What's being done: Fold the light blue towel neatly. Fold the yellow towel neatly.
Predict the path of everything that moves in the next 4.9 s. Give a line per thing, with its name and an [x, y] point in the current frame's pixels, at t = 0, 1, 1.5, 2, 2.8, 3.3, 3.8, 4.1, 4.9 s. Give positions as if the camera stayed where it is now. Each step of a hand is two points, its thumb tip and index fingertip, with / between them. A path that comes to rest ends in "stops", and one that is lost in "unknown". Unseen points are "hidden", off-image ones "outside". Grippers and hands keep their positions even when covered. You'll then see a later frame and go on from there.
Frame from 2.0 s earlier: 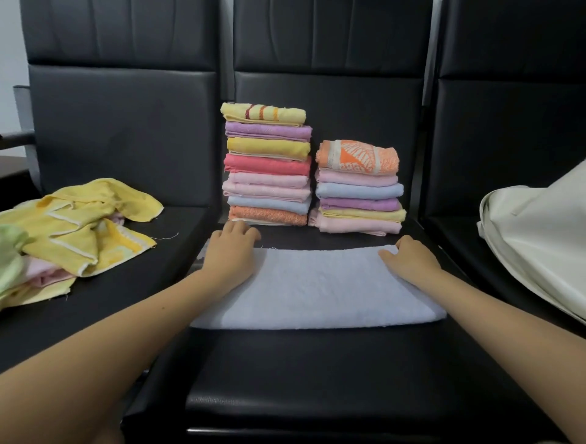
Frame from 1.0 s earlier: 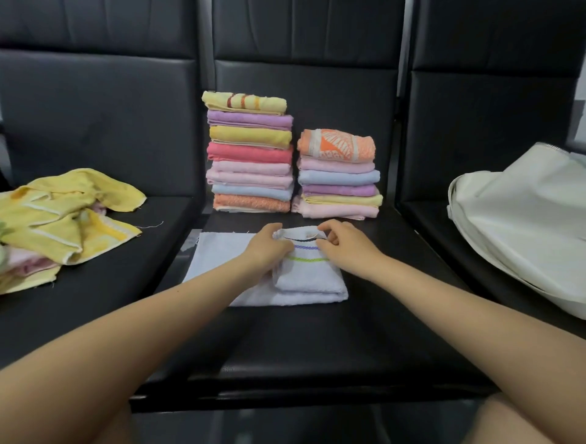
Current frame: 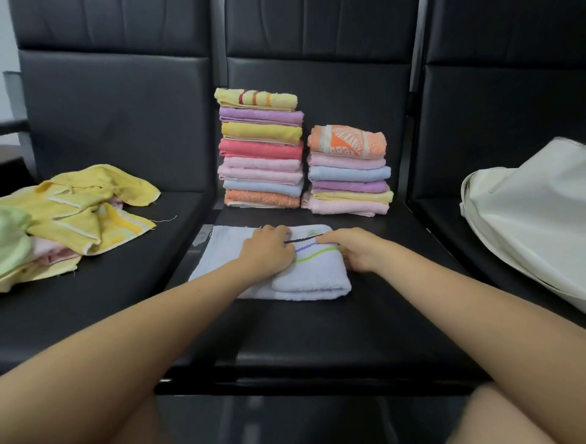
light blue striped towel: [293, 265] [273, 255] [270, 253] [309, 220] [314, 188] [344, 133] [341, 128] stops
yellow towel with patterned band: [82, 206] [82, 206] [82, 206] [82, 206] [82, 206] [82, 206] [82, 206] [82, 206] [108, 209]
left hand: [288, 242]/[287, 231] [252, 224]/[249, 230] [252, 230]/[241, 252] [290, 184]/[306, 196] [291, 174]/[276, 160] [325, 131]/[320, 129] [296, 144]/[298, 149] [127, 217]/[142, 238] outside
right hand: [313, 243]/[317, 243] [278, 243]/[308, 232] [274, 237]/[277, 234] [321, 186]/[314, 196] [348, 190]/[346, 190] [371, 131]/[368, 134] [337, 139]/[333, 141] [209, 221]/[200, 234] [64, 189]/[88, 191]

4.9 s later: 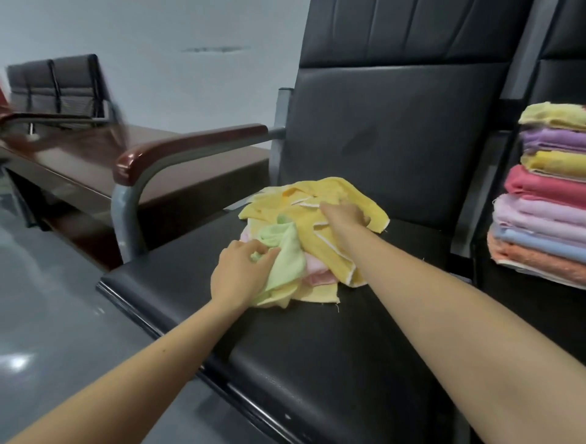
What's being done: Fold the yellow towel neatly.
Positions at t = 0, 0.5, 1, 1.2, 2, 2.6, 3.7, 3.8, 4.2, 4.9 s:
yellow towel with patterned band: [316, 218] [373, 139] outside outside outside outside outside outside outside outside
left hand: [276, 245]/[269, 254] [305, 180]/[303, 190] outside outside outside outside outside [566, 271]/[585, 274] [532, 322]/[530, 333] [568, 267]/[581, 244]
right hand: [322, 203]/[333, 207] outside unknown

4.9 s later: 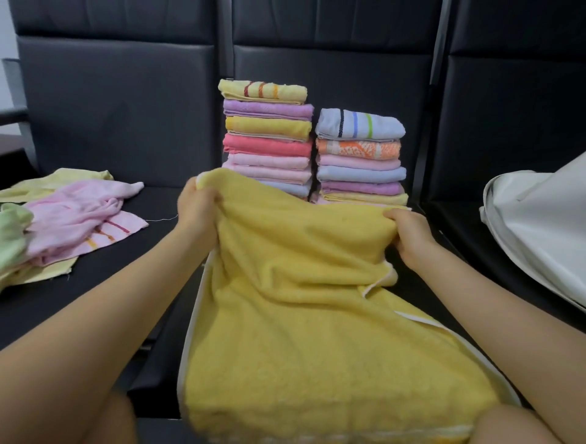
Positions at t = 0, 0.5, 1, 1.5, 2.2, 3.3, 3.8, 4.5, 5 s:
yellow towel with patterned band: [316, 316] [324, 337] [320, 325] [323, 334] [310, 328] [318, 299] [318, 287] [315, 266] [307, 260]
left hand: [217, 194]/[220, 177] [262, 237]/[246, 245] [233, 211]/[237, 206] [257, 233]/[257, 225] [278, 287]/[262, 284] [285, 350]/[288, 310] [269, 303]/[261, 308] [268, 228]/[251, 240] [261, 221]/[259, 227]
right hand: [383, 214]/[384, 209] [360, 242]/[373, 247] [385, 218]/[383, 214] [305, 247]/[310, 246] [306, 259]/[304, 249] [328, 274]/[333, 272] [297, 333]/[313, 335] [363, 254]/[360, 241] [347, 243]/[340, 227]

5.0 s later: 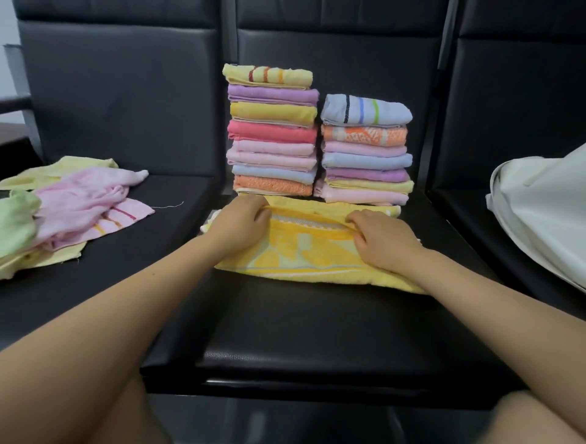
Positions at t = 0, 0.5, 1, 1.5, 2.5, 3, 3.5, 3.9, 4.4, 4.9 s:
yellow towel with patterned band: [313, 245] [319, 243] [318, 265] [348, 297] [324, 277] [329, 272] [328, 274] [325, 263] [320, 157] [323, 255]
left hand: [267, 207]/[265, 213] [266, 210]/[261, 219] [265, 220]/[258, 234] [268, 255]/[268, 267] [243, 223]/[240, 227] [254, 208]/[249, 213] [253, 220]/[255, 221] [255, 190]/[254, 199] outside [201, 84]/[200, 92]
right hand: [352, 229]/[346, 213] [381, 214]/[381, 219] [347, 230]/[353, 237] [394, 227]/[381, 222] [378, 224]/[372, 224] [383, 227]/[384, 228] [388, 233]/[388, 231] [405, 227]/[409, 235] outside [465, 89]/[463, 91]

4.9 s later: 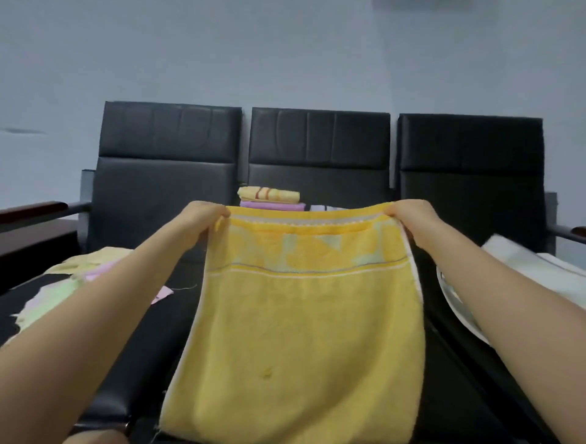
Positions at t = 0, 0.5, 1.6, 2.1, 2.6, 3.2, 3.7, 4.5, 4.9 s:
yellow towel with patterned band: [304, 325] [297, 363] [316, 349] [296, 340] [302, 343] [303, 345] [305, 329] [305, 343] [306, 326]
left hand: [228, 211]/[227, 215] [244, 274]/[251, 275] [314, 329]/[317, 322] [341, 391]/[341, 361] [349, 400]/[343, 359] [315, 401]/[300, 391] [290, 334]/[273, 332] [242, 314]/[232, 328] [245, 285]/[247, 291]
right hand: [386, 216]/[386, 217] [370, 286]/[367, 281] [372, 324]/[380, 327] [371, 361]/[366, 357] [412, 400]/[431, 405] [333, 413]/[330, 396] [330, 356]/[349, 353] [381, 326]/[379, 333] [376, 297]/[383, 301]

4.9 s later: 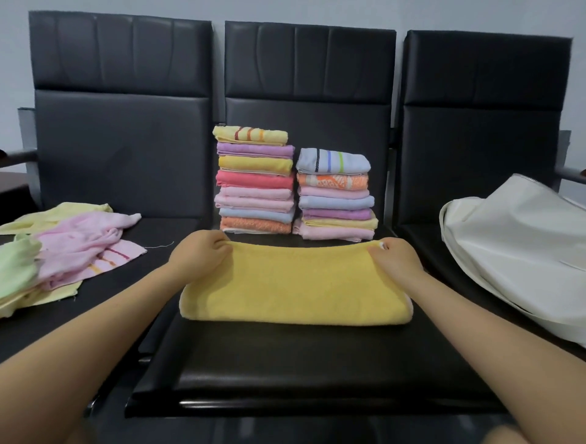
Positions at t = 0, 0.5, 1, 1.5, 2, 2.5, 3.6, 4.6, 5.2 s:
yellow towel with patterned band: [298, 282] [297, 284] [301, 283] [290, 273] [277, 282] [283, 283] [275, 278] [256, 270] [242, 230]
left hand: [227, 241]/[230, 247] [230, 244]/[235, 249] [278, 238]/[278, 234] [319, 281]/[316, 264] [282, 240]/[293, 252] [278, 260]/[280, 243] [266, 236]/[288, 256] [236, 256]/[244, 276] [220, 214]/[232, 226]
right hand: [376, 248]/[385, 253] [364, 253]/[364, 250] [362, 258]/[382, 247] [360, 268]/[370, 277] [297, 244]/[291, 250] [300, 266]/[309, 247] [282, 259]/[273, 244] [247, 261]/[253, 263] [279, 220]/[269, 231]

